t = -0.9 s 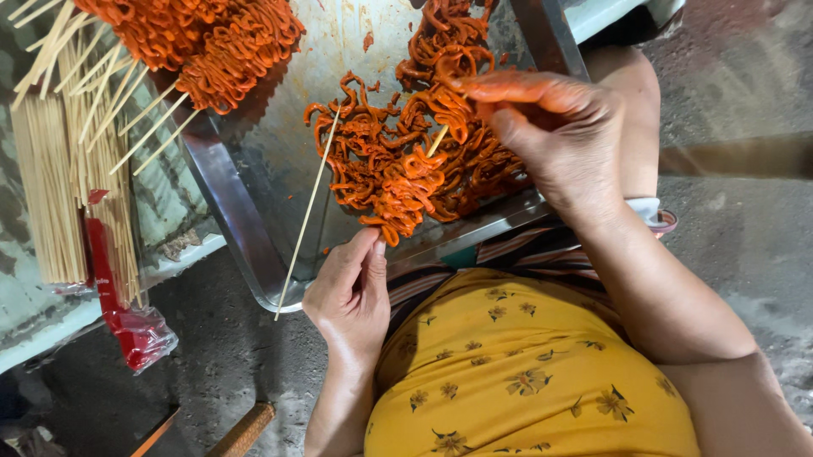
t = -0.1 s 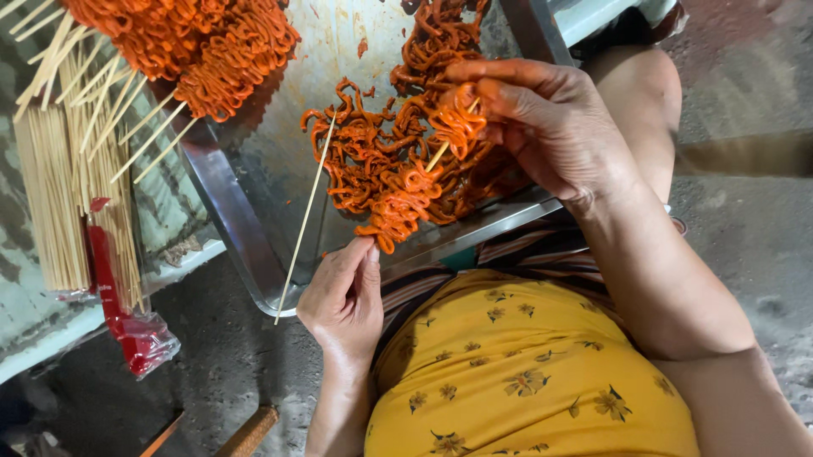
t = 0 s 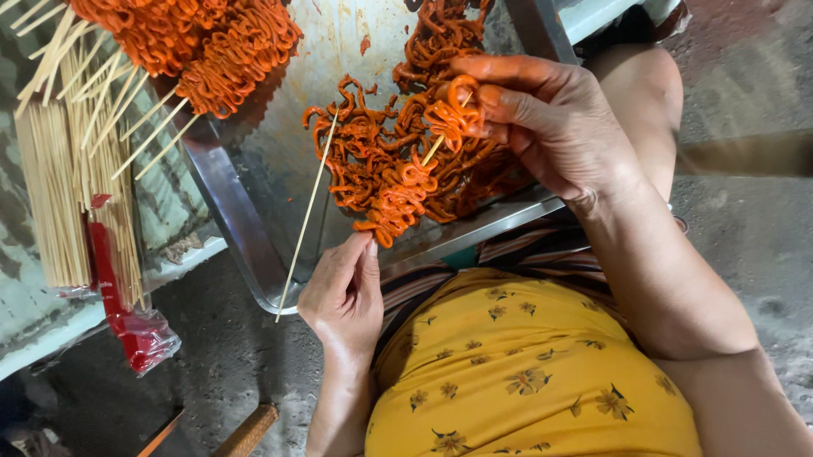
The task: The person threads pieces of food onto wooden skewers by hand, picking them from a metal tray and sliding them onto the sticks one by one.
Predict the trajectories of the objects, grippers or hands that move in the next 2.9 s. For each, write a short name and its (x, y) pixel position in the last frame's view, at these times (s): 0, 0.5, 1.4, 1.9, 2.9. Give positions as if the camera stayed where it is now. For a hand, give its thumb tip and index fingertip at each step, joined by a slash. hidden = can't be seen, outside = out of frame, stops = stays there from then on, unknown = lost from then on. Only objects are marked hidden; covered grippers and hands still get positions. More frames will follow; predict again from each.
right hand: (497, 92)/(476, 65) (498, 95)/(489, 74) (497, 102)/(493, 83) (504, 92)/(491, 72) (494, 98)/(494, 78)

